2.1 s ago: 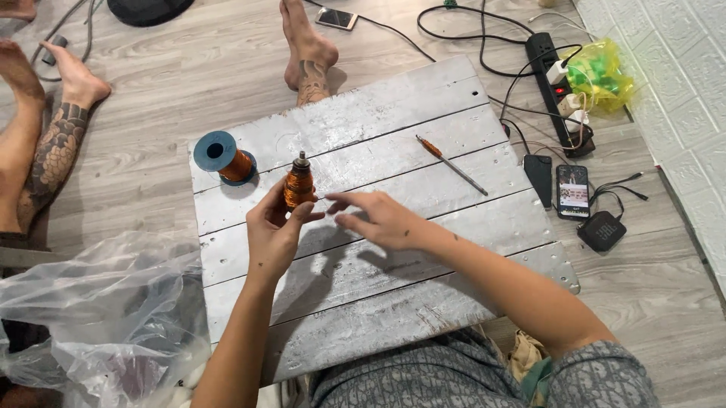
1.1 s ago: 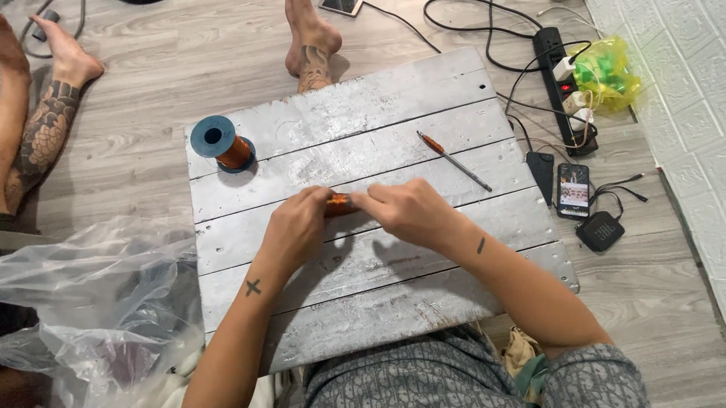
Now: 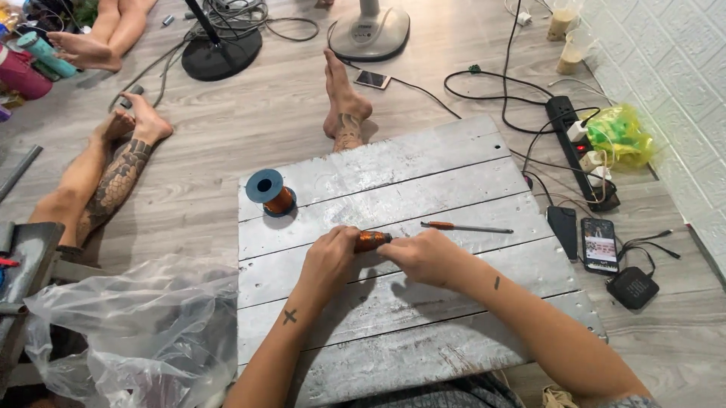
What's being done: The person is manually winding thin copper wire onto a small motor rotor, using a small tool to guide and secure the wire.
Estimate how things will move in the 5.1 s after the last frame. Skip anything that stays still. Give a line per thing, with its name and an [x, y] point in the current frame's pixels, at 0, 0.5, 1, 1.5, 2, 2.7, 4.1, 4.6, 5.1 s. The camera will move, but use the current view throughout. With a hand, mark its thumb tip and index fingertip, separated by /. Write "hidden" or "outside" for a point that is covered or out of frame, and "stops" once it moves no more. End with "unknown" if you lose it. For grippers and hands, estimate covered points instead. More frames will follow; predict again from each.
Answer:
motor rotor wound with copper wire: [365, 241] [382, 264] [344, 226] [366, 246] [392, 265] [338, 220] [279, 210] [342, 224] [361, 242]
thin metal rod tool with copper wrap: [466, 228] [466, 228] [466, 228] [466, 228] [466, 228] [423, 205] [459, 209] [435, 219] [435, 219]
left hand: [361, 244]/[360, 235] [378, 271]/[376, 245] [347, 236]/[334, 205] [361, 252]/[365, 224] [386, 261]/[392, 240] [352, 228]/[338, 203] [291, 219]/[275, 197] [352, 238]/[341, 214] [357, 259]/[352, 223]
right hand: [394, 251]/[376, 250] [401, 236]/[379, 234] [389, 273]/[386, 272] [402, 237]/[391, 238] [395, 228]/[390, 234] [402, 224]/[399, 219] [462, 210]/[460, 209] [367, 258]/[359, 256] [392, 260]/[372, 257]

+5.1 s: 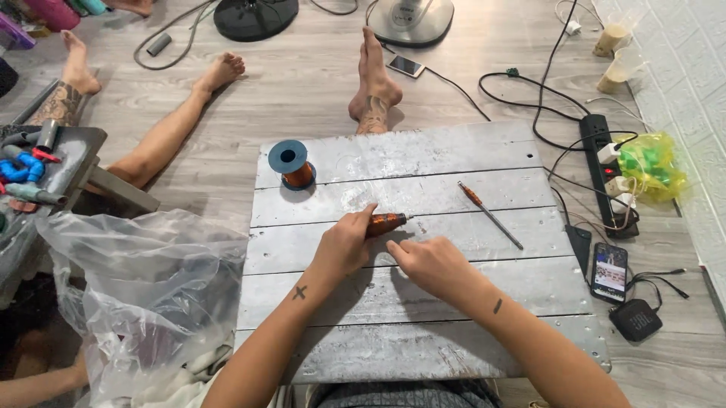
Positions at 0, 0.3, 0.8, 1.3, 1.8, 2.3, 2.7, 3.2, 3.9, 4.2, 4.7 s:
motor rotor wound with copper wire: [379, 224] [403, 248] [388, 218] [397, 233] [386, 224] [379, 216] [415, 256] [393, 246] [294, 172] [293, 169] [272, 165]
thin metal rod tool with copper wrap: [490, 215] [490, 215] [490, 215] [490, 215] [490, 215] [490, 215] [490, 215] [467, 212] [443, 209] [453, 212] [453, 204]
left hand: [371, 241]/[373, 204] [390, 243]/[411, 222] [382, 231]/[383, 196] [384, 234]/[395, 215] [384, 230]/[379, 195] [374, 219]/[375, 192] [405, 252]/[409, 244] [393, 243]/[390, 221] [309, 177]/[296, 159] [306, 176]/[298, 162] [284, 170]/[279, 159]
right hand: [408, 248]/[388, 242] [420, 234]/[406, 231] [403, 251]/[404, 250] [415, 223]/[407, 225] [417, 247]/[411, 248] [407, 252]/[407, 254] [426, 216]/[416, 220] [425, 207]/[418, 209] [421, 215]/[420, 207] [431, 217]/[433, 207] [432, 210]/[435, 205]

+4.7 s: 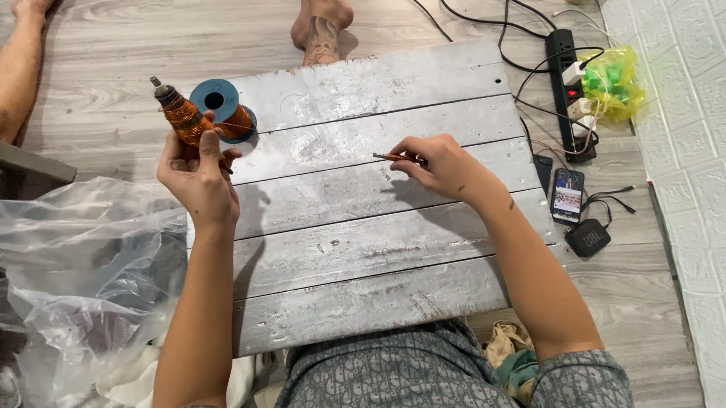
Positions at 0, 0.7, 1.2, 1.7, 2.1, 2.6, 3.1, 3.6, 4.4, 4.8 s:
motor rotor wound with copper wire: [187, 121] [179, 124] [195, 121] [179, 124] [148, 119] [112, 121] [94, 127] [256, 119] [348, 179] [362, 186]
thin metal rod tool with copper wrap: [416, 162] [440, 137] [439, 148] [443, 129] [449, 149] [473, 157] [489, 120] [491, 161] stops
left hand: [204, 126]/[195, 112] [196, 131]/[186, 115] [210, 129]/[203, 113] [193, 125]/[186, 113] [165, 120]/[165, 112] [119, 116]/[126, 111] [102, 122]/[111, 119] [273, 143]/[256, 107] [329, 192]/[337, 159] [347, 185]/[358, 169]
right hand: [392, 162]/[394, 156] [411, 135]/[426, 122] [422, 147]/[437, 145] [431, 124]/[438, 122] [432, 154]/[432, 153] [457, 168]/[472, 163] [476, 109]/[480, 114] [440, 139]/[450, 124] [383, 204]/[372, 205] [392, 181]/[385, 184]

